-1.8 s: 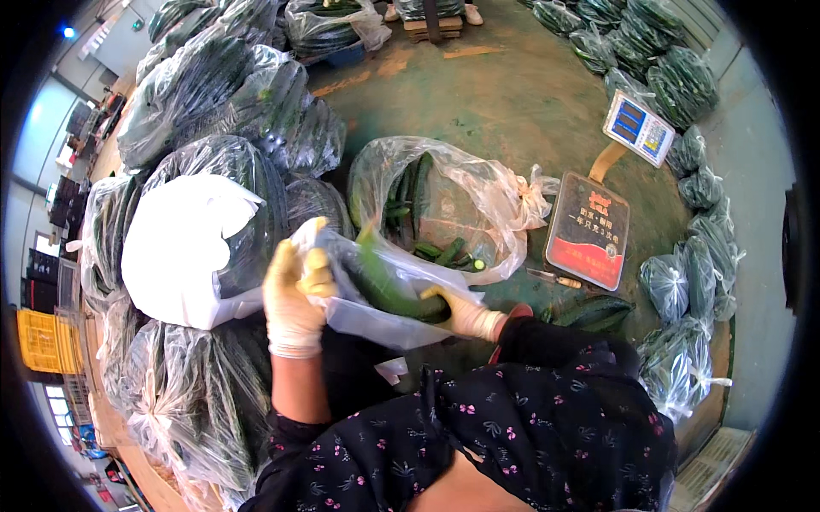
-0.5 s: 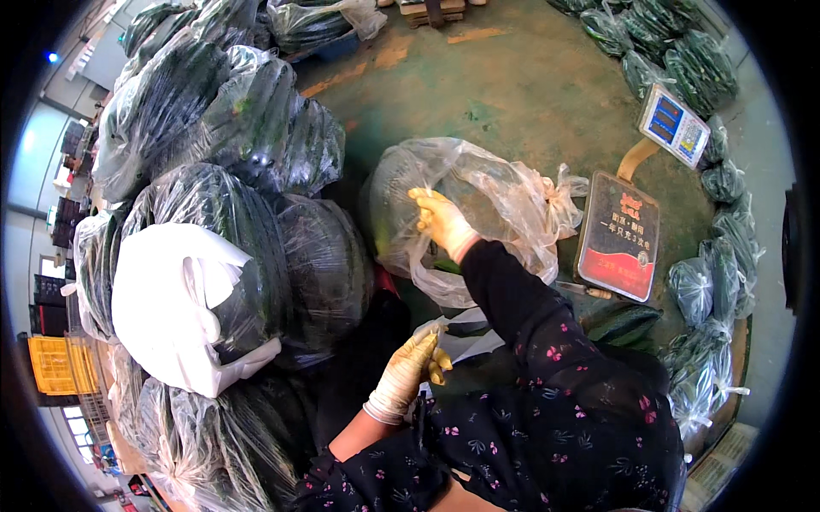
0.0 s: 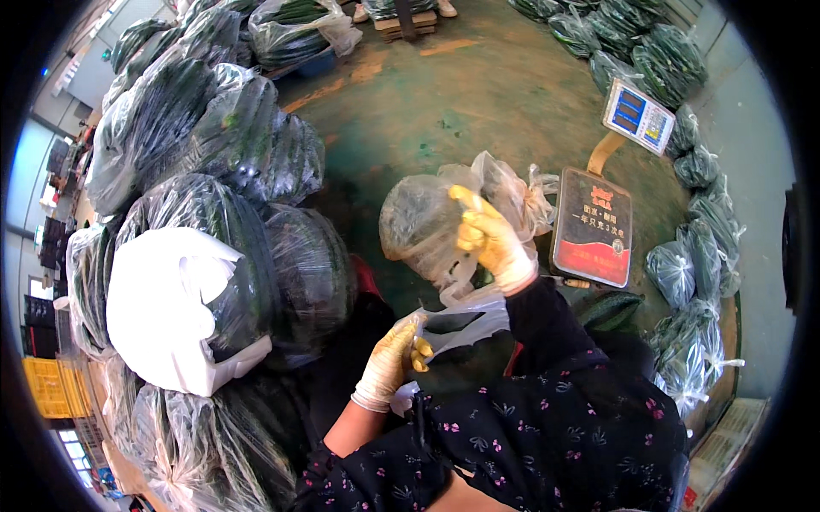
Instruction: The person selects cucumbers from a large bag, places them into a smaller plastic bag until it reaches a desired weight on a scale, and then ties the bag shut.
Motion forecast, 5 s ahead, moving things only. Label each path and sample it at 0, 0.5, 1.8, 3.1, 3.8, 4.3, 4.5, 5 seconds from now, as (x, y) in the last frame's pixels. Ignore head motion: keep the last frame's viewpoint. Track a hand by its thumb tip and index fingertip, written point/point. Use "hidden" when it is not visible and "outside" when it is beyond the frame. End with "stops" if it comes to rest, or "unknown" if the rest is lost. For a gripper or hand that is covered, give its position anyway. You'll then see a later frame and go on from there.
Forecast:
small clear plastic bag: (464, 326) (516, 300) (463, 330) (469, 355) (460, 339) (479, 334) (475, 323) (480, 326)
dark green cucumber: hidden hidden hidden (446, 283) (462, 319) hidden hidden hidden
long green cucumber: hidden (502, 236) (502, 236) (502, 236) (502, 236) (522, 227) (492, 241) (523, 178)
left hand: (411, 325)/(426, 316) (430, 344)/(437, 345) (425, 335)/(435, 325) (419, 334)/(428, 318) (392, 321)/(413, 316) (424, 338)/(433, 320) (424, 341)/(433, 321) (428, 334)/(434, 314)
right hand: (469, 216)/(454, 193) (351, 279)/(350, 264) (454, 268)/(450, 260) (432, 270)/(439, 278) (487, 330)/(483, 317) (478, 247)/(479, 244) (508, 233)/(506, 225) (520, 229)/(509, 210)

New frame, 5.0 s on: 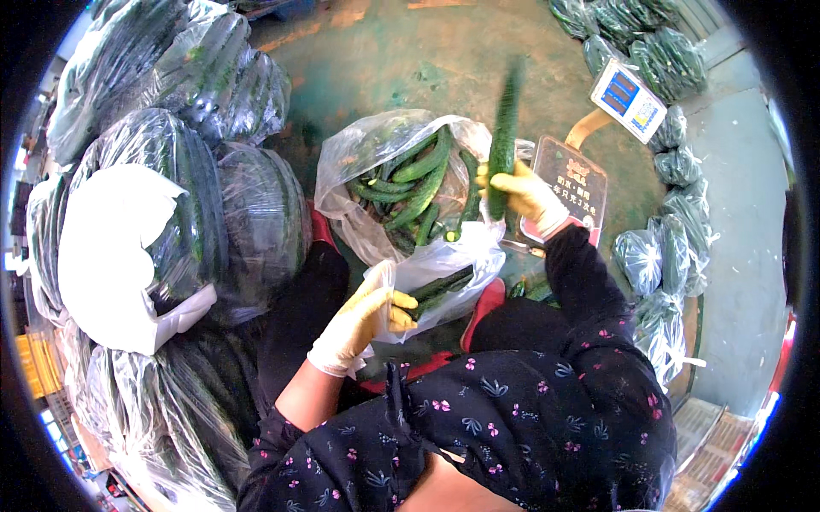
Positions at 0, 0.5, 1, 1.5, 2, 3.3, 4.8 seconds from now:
small clear plastic bag: (442, 284) (434, 296) (420, 275) (421, 283) (422, 299) (428, 285) (430, 281)
long green cucumber: (505, 134) (429, 282) hidden hidden hidden hidden hidden
long green cucumber: (471, 186) (471, 186) (475, 185) (456, 183) (419, 280) hidden hidden
long tapered cucumber: (424, 196) (424, 196) (424, 196) (424, 196) (424, 196) (424, 196) (469, 190)
thick curved cucumber: (427, 163) (427, 163) (427, 163) (427, 163) (427, 163) (427, 163) (475, 148)
left hand: (386, 288)/(393, 267) (363, 269)/(385, 271) (375, 283)/(388, 269) (366, 268)/(386, 262) (351, 263)/(374, 268) (376, 283)/(388, 276) (376, 282)/(387, 276)
right hand: (494, 187)/(484, 167) (448, 301)/(445, 290) (460, 224)/(475, 221) (447, 236)/(427, 216) (459, 289)/(453, 279) (414, 225)/(412, 223) (469, 174)/(472, 167)

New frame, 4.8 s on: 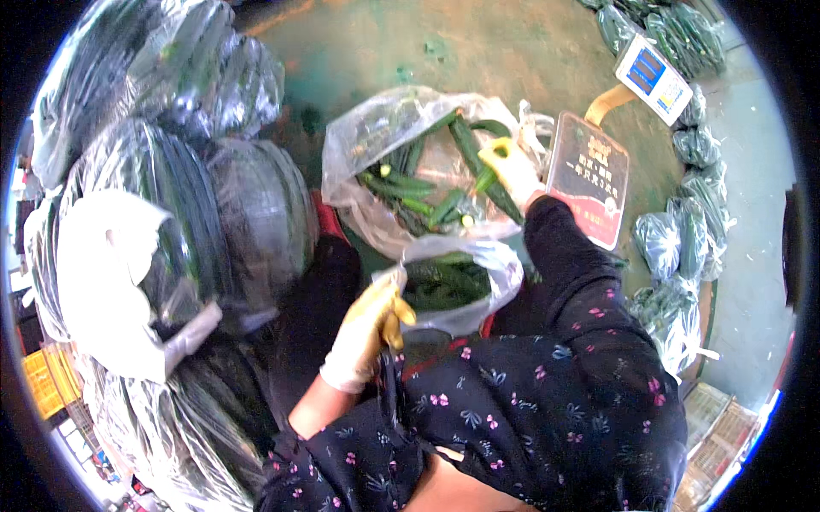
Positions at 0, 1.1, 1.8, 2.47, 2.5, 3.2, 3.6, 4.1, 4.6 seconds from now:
small clear plastic bag: (448, 284) (452, 310) (447, 290) (446, 295) (441, 294) (428, 280) (431, 278) (438, 283) (469, 287)
thick curved cucumber: (495, 131) hidden (460, 281) hidden hidden hidden hidden hidden hidden
handful of cucumbers: hidden hidden hidden hidden hidden hidden (435, 128) (466, 165) (501, 155)
left hand: (389, 290)/(401, 278) (355, 336)/(376, 329) (372, 287)/(368, 269) (395, 300)/(383, 274) (395, 303)/(382, 276) (393, 307)/(392, 285) (397, 306)/(398, 286) (402, 304)/(402, 283) (392, 292)/(385, 266)
right hand: (483, 153)/(485, 145) (537, 294)/(532, 258) (503, 295)/(495, 265) (425, 192)/(427, 186) (422, 189)/(425, 183) (404, 128)/(388, 112) (404, 141)/(404, 141) (441, 179)/(436, 174) (502, 155)/(503, 133)

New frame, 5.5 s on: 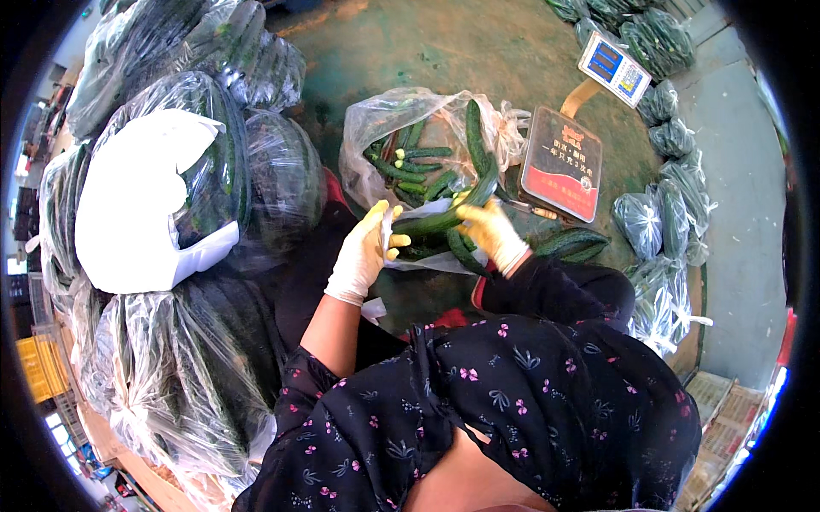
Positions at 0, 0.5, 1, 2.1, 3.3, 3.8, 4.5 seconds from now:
small clear plastic bag: (433, 239) (437, 234) (441, 240) (434, 233) (450, 231) (452, 223) (436, 217)
handful of cucumbers: (455, 220) (449, 230) (487, 205) hidden hidden hidden hidden
left hand: (375, 209)/(392, 203) (366, 205)/(382, 200) (368, 206)/(384, 199) (362, 206)/(378, 199) (383, 220)/(391, 212) (382, 225)/(392, 215) (390, 227)/(394, 219)
right hand: (458, 212)/(460, 201) (460, 266)/(462, 238) (511, 224)/(493, 199) (495, 231)/(501, 228) (469, 261)/(468, 260) (458, 240)/(460, 224) (417, 155)/(418, 151)

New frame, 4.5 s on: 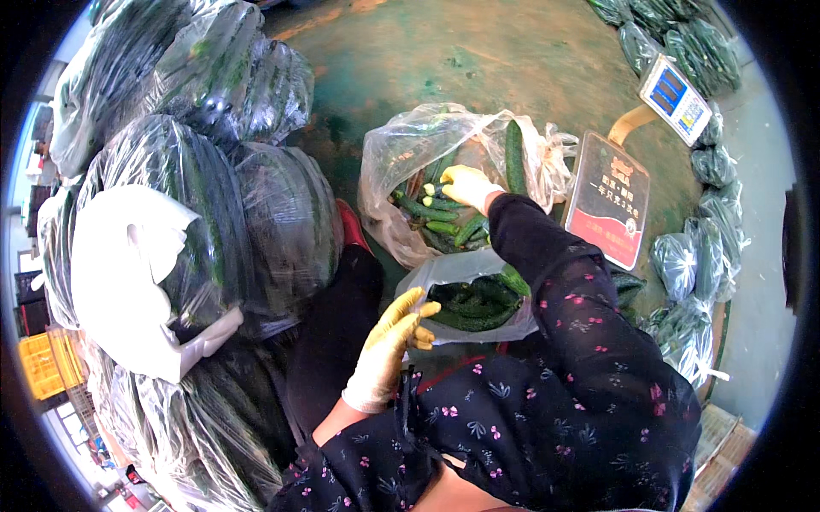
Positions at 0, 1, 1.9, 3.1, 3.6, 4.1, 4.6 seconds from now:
small clear plastic bag: (468, 298) (447, 291) (484, 303) (487, 312) (475, 316) (476, 302) (480, 313)
pair of long cucumbers: hidden (419, 201) (466, 207) (552, 241) (475, 291) (471, 309) (438, 309)
left hand: (415, 317)/(418, 293) (414, 323)/(421, 300) (422, 314)/(430, 294) (397, 281)/(415, 273) (394, 283)/(410, 274) (398, 298)/(418, 279) (394, 302)/(415, 292)
right hand: (444, 191)/(445, 183) (425, 199)/(421, 193) (456, 179)/(457, 180) (630, 194)/(616, 185) (524, 274)/(507, 261) (536, 309)/(542, 295) (462, 306)/(454, 289)

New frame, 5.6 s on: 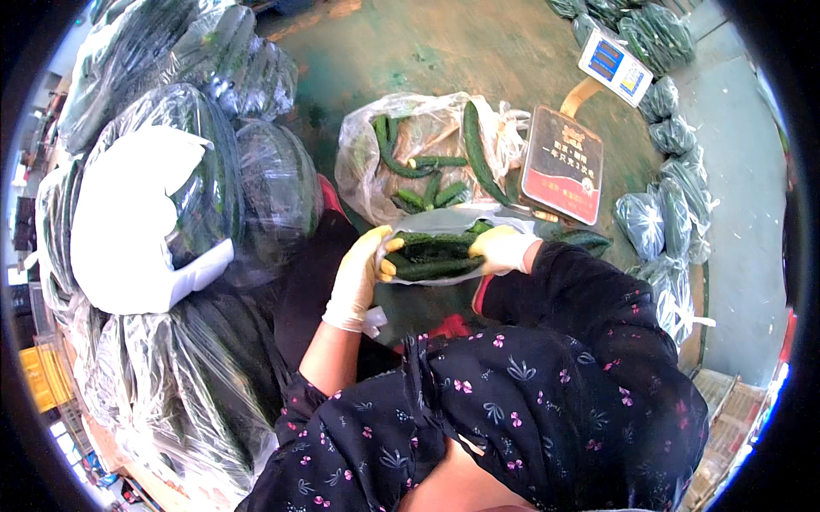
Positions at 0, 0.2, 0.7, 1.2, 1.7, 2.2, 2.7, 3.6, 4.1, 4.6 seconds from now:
small clear plastic bag: (442, 250) (443, 246) (415, 230) (430, 224) (411, 222) (411, 223) (442, 232) (448, 250) (430, 238) (399, 231)
pair of long cucumbers: (438, 266) (440, 263) (420, 240) (433, 236) hidden hidden hidden hidden hidden hidden
thin curved cucumber: (391, 160) (391, 160) (385, 156) (433, 196) (433, 194) (433, 193) (432, 191) (432, 191) hidden hidden
bumpy green cucumber: (393, 131) (393, 131) (393, 131) (393, 131) (363, 140) (386, 138) (422, 129) (450, 239) (427, 234) hidden
left hand: (375, 234)/(390, 230) (381, 240)/(391, 232) (378, 243)/(387, 235) (383, 245)/(390, 236) (377, 245)/(386, 237) (383, 244)/(392, 240) (385, 242)/(393, 232) (372, 222)/(389, 209) (382, 237)/(390, 226) (387, 249)/(392, 237)
right hand: (484, 270)/(476, 254) (424, 212)/(422, 212) (401, 190)/(395, 184) (417, 174)/(418, 173) (355, 161)/(349, 152) (387, 173)/(377, 160) (449, 146)/(435, 133) (506, 242)/(480, 231) (405, 184)/(404, 185) (363, 192)/(357, 186)

